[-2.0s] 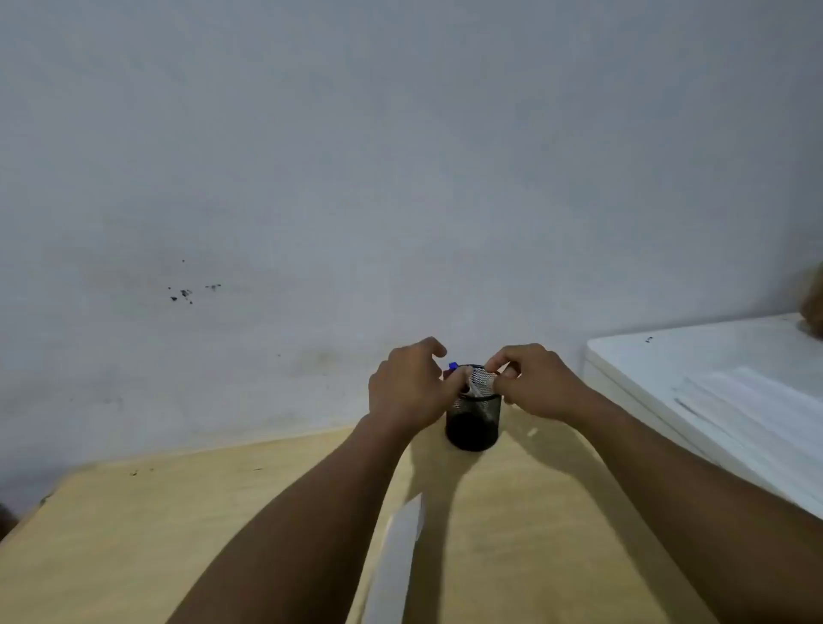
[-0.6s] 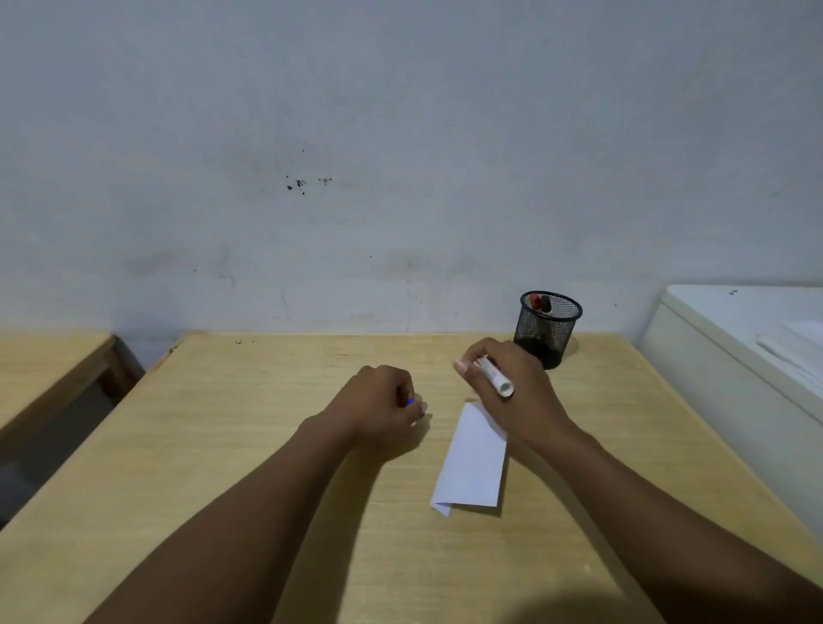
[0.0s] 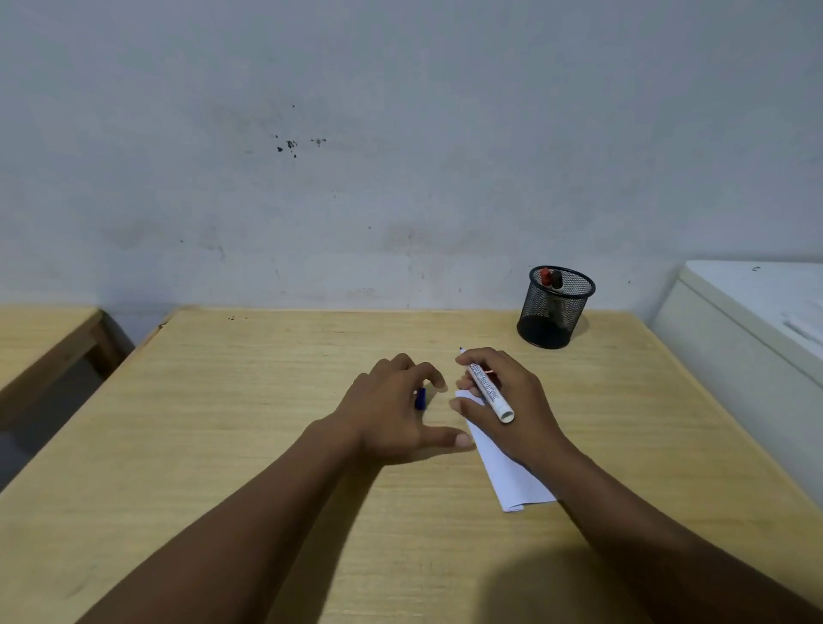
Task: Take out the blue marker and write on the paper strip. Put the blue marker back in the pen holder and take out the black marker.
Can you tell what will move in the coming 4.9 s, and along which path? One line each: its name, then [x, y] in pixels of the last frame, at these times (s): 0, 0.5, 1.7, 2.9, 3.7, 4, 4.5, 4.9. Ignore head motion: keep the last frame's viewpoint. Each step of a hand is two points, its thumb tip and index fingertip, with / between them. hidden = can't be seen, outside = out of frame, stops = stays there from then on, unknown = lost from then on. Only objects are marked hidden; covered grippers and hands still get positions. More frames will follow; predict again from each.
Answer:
blue marker: [489, 391] [524, 368] [546, 353] [551, 286] [575, 268] [562, 285] [556, 277] [556, 277]
blue marker cap: [420, 399] hidden [421, 393] [489, 284] [565, 247] [550, 276] stops
white paper strip: [509, 461] [507, 443] stops
left hand: [471, 439]/[446, 389] [494, 449]/[456, 380] [478, 415]/[442, 364] [483, 285]/[485, 292] [568, 251]/[563, 251] [550, 279]/[548, 274] [534, 279]/[539, 254] [545, 269]/[546, 265]
right hand: [458, 400]/[459, 365] [491, 357]/[483, 359] [503, 350]/[504, 353] [525, 277]/[521, 287] [598, 269]/[600, 283] [594, 278]/[595, 290] [583, 270]/[583, 279] [585, 271]/[585, 280]

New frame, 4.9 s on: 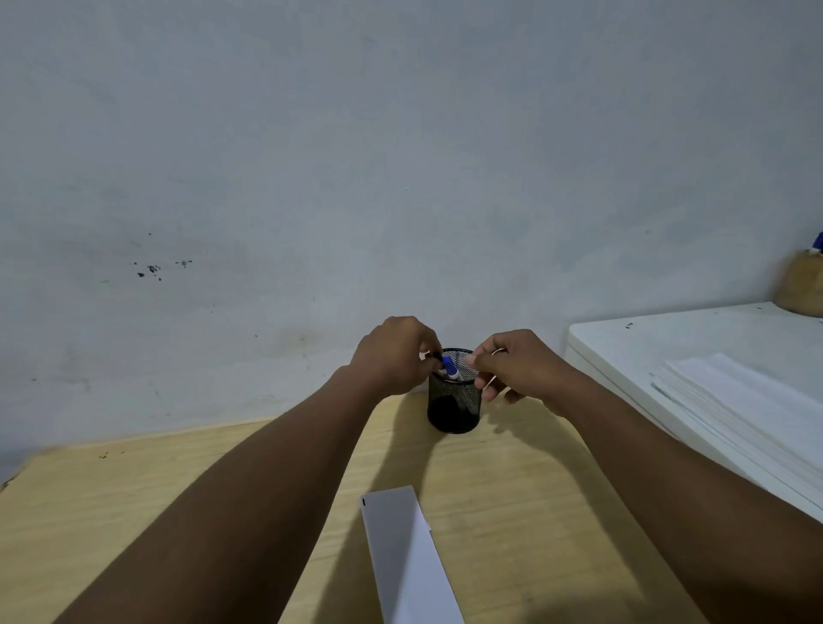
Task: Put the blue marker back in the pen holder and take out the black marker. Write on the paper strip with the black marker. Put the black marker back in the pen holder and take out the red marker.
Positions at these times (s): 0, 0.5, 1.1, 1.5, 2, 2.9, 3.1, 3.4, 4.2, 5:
black marker: [437, 358] [389, 336] [403, 409] [396, 418] [445, 400] [413, 455] [411, 457] [410, 458] [448, 420] [467, 385]
black marker cap: hidden [367, 324] [346, 434] [339, 440] [287, 471] [331, 517] [331, 514] [333, 514] [329, 505] [396, 401]
left hand: [435, 360]/[438, 354] [360, 314]/[363, 322] [338, 443]/[347, 447] [330, 446]/[338, 451] [277, 482]/[279, 487] [379, 553]/[342, 500] [380, 554]/[343, 500] [380, 553]/[344, 499] [334, 524]/[328, 520] [390, 399]/[395, 408]
right hand: [471, 359]/[473, 366] [393, 328]/[372, 384] [378, 403]/[369, 418] [369, 415]/[362, 420] [418, 409]/[413, 411] [382, 483]/[377, 487] [378, 485]/[377, 489] [374, 484]/[377, 488] [408, 433]/[407, 436] [422, 390]/[419, 396]

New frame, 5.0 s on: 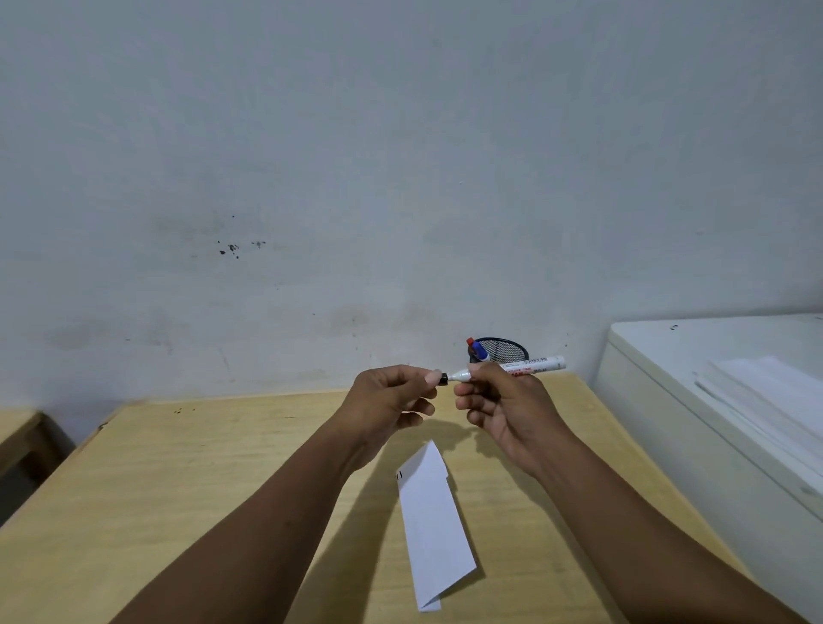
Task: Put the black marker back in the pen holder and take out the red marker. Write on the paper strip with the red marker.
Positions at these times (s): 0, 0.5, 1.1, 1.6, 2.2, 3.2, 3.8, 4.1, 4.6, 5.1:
black marker: [509, 369] [509, 367] [489, 341] [476, 345] stops
red marker: [471, 344] [471, 344] [471, 344] [455, 345] [433, 346] [451, 447] [446, 443] [445, 444] [477, 402] [474, 376]
black marker cap: [441, 380] [455, 373] [466, 354] [474, 342] stops
red marker cap: [471, 342] [471, 342] [471, 342] [436, 340] [384, 336] hidden [374, 487] [374, 489] [386, 437] [398, 385]
left hand: [439, 375]/[441, 385] [453, 370]/[452, 379] [467, 318]/[456, 325] [467, 350]/[472, 343] [380, 325]/[381, 347] [395, 486]/[365, 470] [412, 518]/[372, 481] [414, 518]/[373, 483] [369, 479]/[361, 478] [392, 375]/[396, 386]
right hand: [467, 370]/[465, 375] [471, 366]/[466, 368] [501, 331]/[504, 364] [522, 357]/[521, 369] [427, 326]/[411, 354] [420, 447]/[415, 453] [407, 461]/[410, 464] [409, 460]/[411, 464] [437, 406]/[436, 409] [445, 374]/[443, 381]

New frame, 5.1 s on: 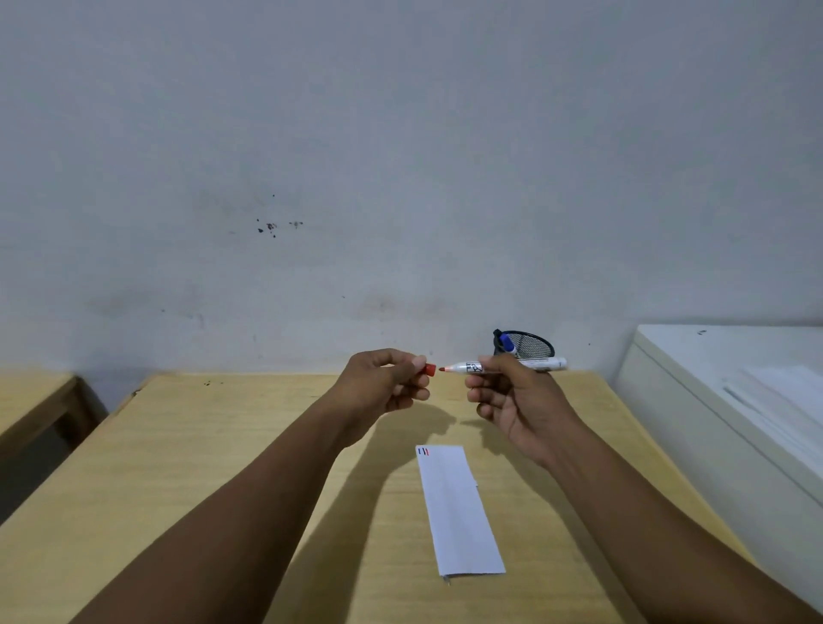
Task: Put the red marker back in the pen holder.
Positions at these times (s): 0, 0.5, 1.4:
red marker: [504, 365] [502, 361] [518, 337]
red marker cap: [430, 369] [448, 359] hidden
left hand: [423, 359]/[426, 371] [446, 351]/[443, 366] [498, 307]/[486, 316]
right hand: [476, 362]/[474, 368] [472, 353]/[470, 361] [540, 327]/[547, 339]

